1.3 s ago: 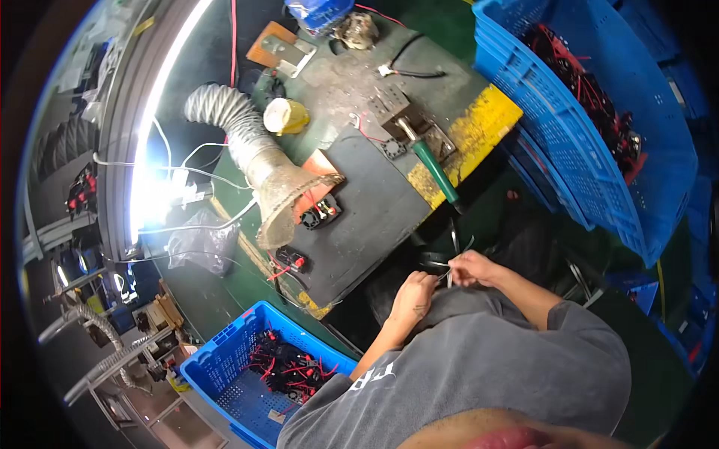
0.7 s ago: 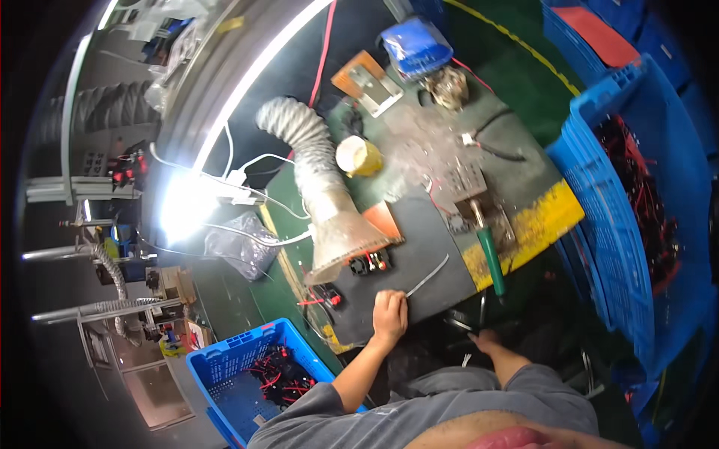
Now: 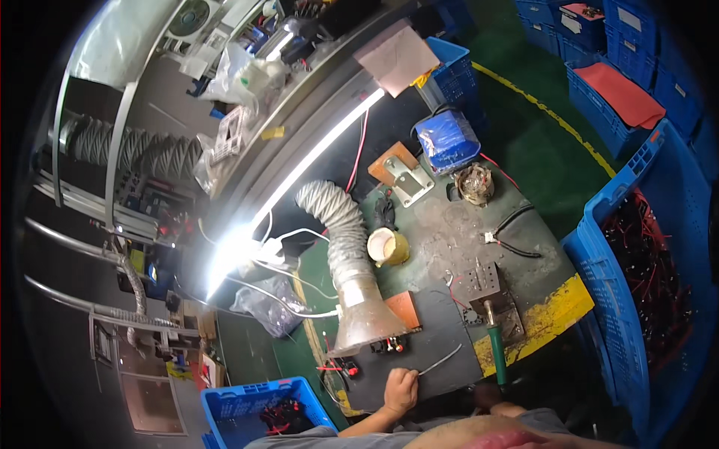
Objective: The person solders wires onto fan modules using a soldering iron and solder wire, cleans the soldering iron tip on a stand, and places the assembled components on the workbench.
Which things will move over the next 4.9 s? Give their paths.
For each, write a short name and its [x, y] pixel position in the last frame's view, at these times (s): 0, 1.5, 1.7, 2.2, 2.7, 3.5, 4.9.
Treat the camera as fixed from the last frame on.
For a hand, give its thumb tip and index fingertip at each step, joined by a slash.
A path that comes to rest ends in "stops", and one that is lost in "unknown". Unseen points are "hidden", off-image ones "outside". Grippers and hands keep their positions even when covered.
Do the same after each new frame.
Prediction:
silver solder wire: [440, 360] [434, 359] [426, 360] [425, 367] [395, 377] [375, 364] [377, 366]
green-handled soldering iron: [494, 333] [494, 333] [494, 333] [499, 332] [502, 330] [527, 349] [439, 373]
left hand: [416, 378]/[417, 372] [414, 369]/[414, 365] [407, 369]/[406, 366] [411, 374]/[411, 370] [386, 383]/[388, 378] [367, 376]/[368, 369] [373, 375]/[370, 370]
right hand: [461, 422]/[465, 419] [505, 379]/[517, 369] [527, 393]/[533, 385] [518, 357]/[501, 347] [506, 342]/[504, 326] [550, 371]/[553, 341] [464, 388]/[463, 363]

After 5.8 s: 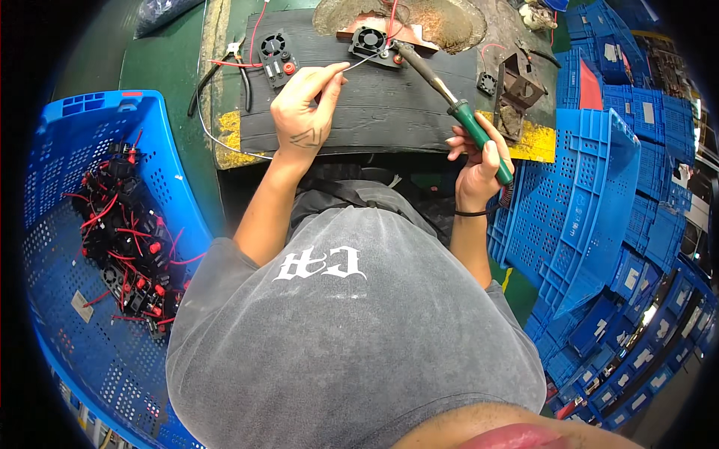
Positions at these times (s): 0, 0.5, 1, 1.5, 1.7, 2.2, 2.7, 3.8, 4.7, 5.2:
green-handled soldering iron: [458, 108] [460, 106] [461, 106] [461, 106] [461, 102] [464, 101] [463, 101] [467, 103] [470, 114] [471, 116]
right hand: [492, 141]/[477, 114] [495, 138]/[479, 112] [498, 138]/[480, 113] [499, 137]/[480, 112] [500, 135]/[481, 110] [504, 132]/[484, 108] [502, 132]/[483, 107] [508, 133]/[487, 109] [510, 144]/[488, 120] [511, 146]/[489, 121]

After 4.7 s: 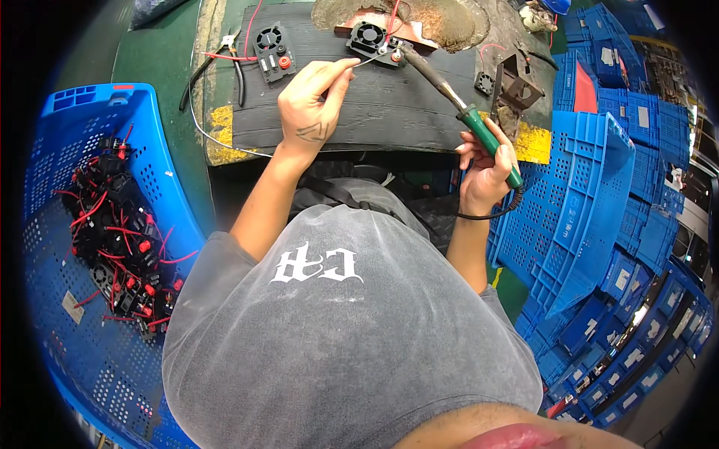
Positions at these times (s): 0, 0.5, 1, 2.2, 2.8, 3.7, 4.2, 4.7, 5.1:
silver solder wire: [368, 61] [369, 62] [370, 60] [375, 52] [378, 50] [378, 49] [375, 50] [374, 51] [370, 55]
left hand: [348, 72]/[356, 60] [349, 72]/[356, 61] [352, 71]/[358, 60] [359, 63]/[366, 52] [361, 63]/[367, 50] [361, 60]/[368, 49] [357, 62]/[364, 50] [356, 63]/[363, 52] [350, 66]/[357, 54]

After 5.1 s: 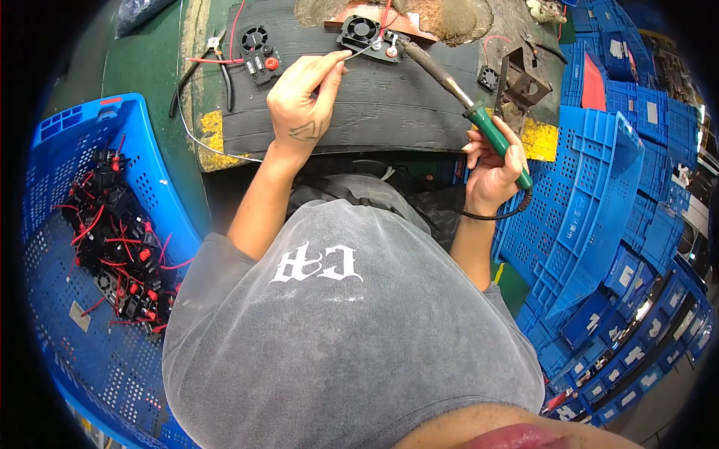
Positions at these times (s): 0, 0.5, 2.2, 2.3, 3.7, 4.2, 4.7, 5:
silver solder wire: [362, 52] [360, 53] [321, 46] [320, 46] [357, 94] [371, 99] stops
green-handled soldering iron: [475, 111] hidden [471, 112] [471, 112] [492, 122] [483, 148] [497, 165] [494, 172]
left hand: [341, 64]/[347, 52] [337, 67]/[345, 54] [307, 61]/[310, 48] [306, 62]/[309, 49] [336, 103]/[339, 95] [341, 107]/[343, 97] [348, 61]/[350, 41] [346, 50]/[360, 13]

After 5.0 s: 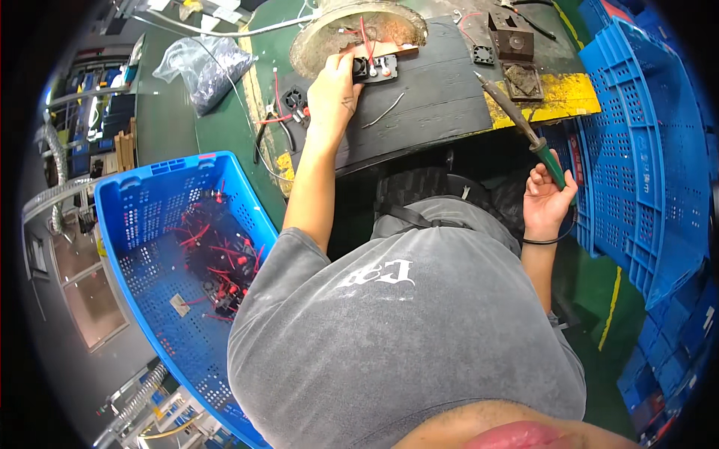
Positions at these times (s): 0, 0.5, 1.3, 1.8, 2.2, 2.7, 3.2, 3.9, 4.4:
green-handled soldering iron: [539, 145] [551, 150] [537, 142] [536, 131] [543, 143] [544, 144] [543, 137] [550, 137] [554, 142]
black fan module with red wires: [374, 68] [375, 87] [339, 125] [252, 79] [276, 62] [271, 65] stops
black fan module with red wires: [295, 104] [295, 104] [295, 104] [295, 104] [295, 104] [295, 104] [290, 109] [295, 119] [372, 88]
left hand: [361, 85]/[353, 55] [366, 106]/[355, 74] [331, 148]/[318, 106] [258, 94]/[236, 81] [279, 74]/[260, 63] [308, 93]/[284, 81] [297, 109]/[297, 105] [279, 145]/[307, 108] [388, 104]/[379, 84]
right hand: [568, 171]/[548, 149] [576, 177]/[559, 154] [566, 165]/[546, 143] [565, 155]/[546, 134] [571, 169]/[554, 147] [572, 171]/[556, 148] [571, 165]/[553, 140] [578, 165]/[559, 141] unknown

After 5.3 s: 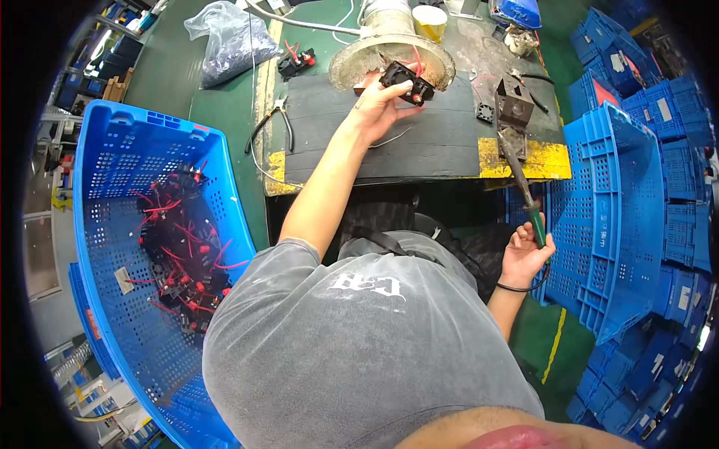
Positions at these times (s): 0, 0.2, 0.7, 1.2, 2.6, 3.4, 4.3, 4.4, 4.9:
black fan module with red wires: [408, 84] [410, 81] [396, 79] [393, 90] stops
left hand: [409, 85]/[415, 65] [415, 87]/[417, 63] [394, 72]/[400, 57] [383, 82]/[392, 80] [374, 99]/[357, 97] [398, 365]/[437, 327] [201, 386]/[184, 370] [201, 409]/[184, 400] [139, 362]/[121, 347]

